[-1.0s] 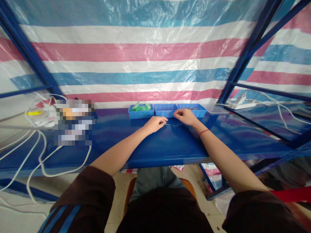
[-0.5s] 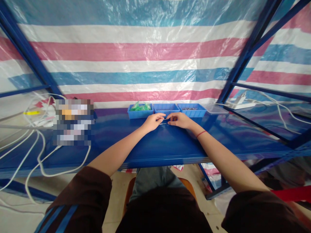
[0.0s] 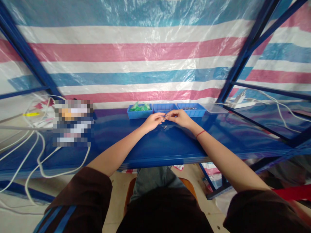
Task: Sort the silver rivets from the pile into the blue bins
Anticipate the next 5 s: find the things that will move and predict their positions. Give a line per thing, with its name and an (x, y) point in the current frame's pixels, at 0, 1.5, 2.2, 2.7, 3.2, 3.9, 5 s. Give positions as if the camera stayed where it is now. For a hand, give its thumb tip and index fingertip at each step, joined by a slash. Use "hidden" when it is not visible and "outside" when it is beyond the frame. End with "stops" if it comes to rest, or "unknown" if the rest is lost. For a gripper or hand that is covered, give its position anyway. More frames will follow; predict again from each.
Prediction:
silver rivet: (164, 117) (172, 120) (166, 117) (165, 116) hidden hidden hidden
left hand: (163, 119)/(166, 115) (168, 126)/(170, 126) (166, 118)/(165, 117) (163, 115)/(164, 115) (164, 121)/(165, 116) (163, 125)/(160, 129) (164, 126)/(160, 130)
right hand: (165, 118)/(165, 119) (176, 118)/(172, 115) (165, 119)/(166, 120) (165, 117)/(165, 118) (178, 101)/(178, 106) (162, 122)/(166, 127) (163, 123)/(164, 127)

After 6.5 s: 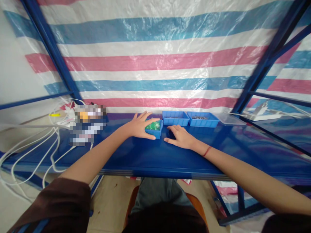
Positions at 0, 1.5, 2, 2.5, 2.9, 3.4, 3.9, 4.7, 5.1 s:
blue plastic bin: (152, 129) (182, 133) (185, 103) (141, 116) (149, 117) stops
bunch of green packets: (153, 126) (174, 142) (183, 139) (183, 139) (174, 137) (171, 137) (173, 137) (175, 137) (180, 137)
small bunch of silver rivets: hidden hidden hidden (174, 117) (174, 117) (174, 117) (174, 117) (174, 117) (181, 119)
left hand: (154, 139)/(158, 120) (177, 135)/(175, 122) (183, 128)/(182, 115) (138, 121)/(141, 117) (144, 121)/(147, 118) (147, 122)/(150, 118) (167, 142)/(168, 126) (175, 141)/(175, 129) (174, 143)/(174, 132)
right hand: (165, 139)/(167, 129) (173, 129)/(169, 116) (180, 111)/(181, 84) (202, 148)/(196, 130) (190, 150)/(185, 129) (185, 147)/(181, 128) (179, 147)/(174, 127) (183, 130)/(179, 126) (183, 118)/(182, 118)

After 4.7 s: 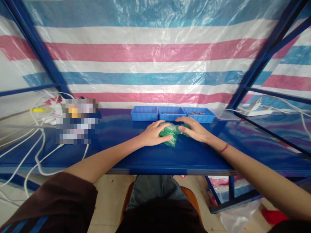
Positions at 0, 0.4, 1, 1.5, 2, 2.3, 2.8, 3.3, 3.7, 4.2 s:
blue plastic bin: (172, 114) (172, 112) (192, 106) (207, 118) (187, 119) (176, 121) (183, 112) (177, 94) (169, 111) (172, 113)
small bunch of silver rivets: (171, 113) (178, 115) (188, 118) (198, 122) (179, 129) (172, 135) (175, 134) stops
left hand: (171, 137)/(172, 125) (170, 139)/(171, 128) (183, 114)/(173, 95) (172, 130)/(172, 125) (164, 118)/(164, 116) (163, 120)/(166, 114) (166, 121)/(170, 113) (150, 115)/(150, 114) (145, 113)/(148, 111) (148, 115)/(155, 111)
right hand: (179, 126)/(175, 121) (179, 114)/(178, 113) (199, 110)/(203, 93) (210, 122)/(216, 99) (184, 122)/(178, 99) (173, 123)/(163, 106) (175, 110)/(168, 98) (177, 100)/(182, 89) (178, 112)/(176, 110) (184, 115)/(181, 113)

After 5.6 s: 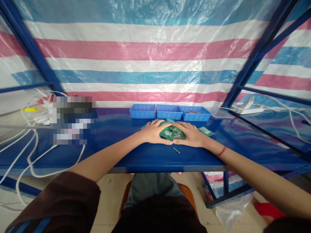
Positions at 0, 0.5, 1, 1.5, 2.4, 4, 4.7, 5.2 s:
blue plastic bin: (196, 114) (196, 114) (196, 114) (196, 114) (196, 114) (205, 114) (188, 115) (170, 114)
small bunch of silver rivets: (177, 134) (174, 132) (174, 134) (175, 133) (175, 131) (180, 127) hidden hidden
large bunch of silver rivets: (193, 112) (193, 112) (193, 112) (193, 112) (193, 112) (204, 114) (184, 120) (165, 121)
left hand: (170, 144)/(171, 125) (168, 133)/(170, 129) (166, 133)/(167, 123) (171, 144)/(172, 125) (171, 140)/(171, 124) (176, 149)/(175, 127) unknown
right hand: (175, 142)/(172, 125) (177, 124)/(174, 123) (164, 124)/(162, 117) (184, 146)/(183, 125) (186, 127)/(181, 122) (219, 105)/(219, 107) (199, 101)/(200, 99) (173, 97)/(172, 92)

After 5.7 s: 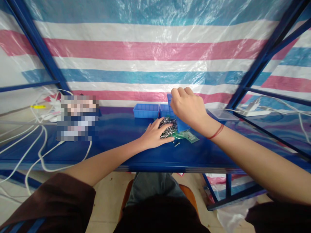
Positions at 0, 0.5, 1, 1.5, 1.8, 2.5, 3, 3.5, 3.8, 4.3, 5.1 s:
blue plastic bin: (179, 115) (192, 110) (204, 106) (198, 112) (197, 113) (201, 112) stops
bunch of green packets: (179, 134) (179, 134) (179, 134) (179, 134) (179, 134) (179, 134) (179, 134) (172, 136) (170, 135) (173, 134) (170, 131)
left hand: (174, 140)/(172, 125) (174, 141)/(173, 124) (172, 136)/(171, 122) (171, 133)/(170, 120) (171, 133)/(170, 120) (154, 112)/(154, 108) (157, 113)/(157, 109) (169, 132)/(170, 121) (167, 126)/(168, 121) (160, 120)/(165, 114) (166, 125)/(169, 119)
right hand: (176, 99)/(171, 96) (191, 100)/(189, 101) (222, 103)/(221, 103) (211, 111)/(210, 113) (211, 111)/(212, 112) (182, 114)/(182, 114) (189, 116)/(188, 104) (170, 136)/(166, 121) (169, 130)/(166, 120) (181, 120)/(178, 115) (166, 137)/(166, 124)

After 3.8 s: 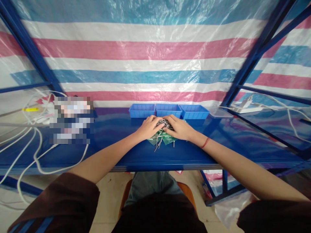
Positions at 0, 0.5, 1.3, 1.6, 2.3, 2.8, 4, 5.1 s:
large bunch of silver rivets: (163, 126) (164, 127) (161, 131) (161, 133) stops
left hand: (163, 125)/(164, 120) (155, 120)/(160, 114) (161, 124)/(164, 119) (158, 120)/(161, 117) (164, 123)/(161, 115) (165, 119)/(162, 121) (158, 115)/(162, 104) (147, 110)/(148, 111)
right hand: (164, 129)/(161, 119) (176, 119)/(173, 115) (162, 137)/(161, 124) (162, 130)/(162, 126) (170, 111)/(168, 106) (163, 114)/(165, 106) (167, 111)/(167, 107) (161, 139)/(164, 129)

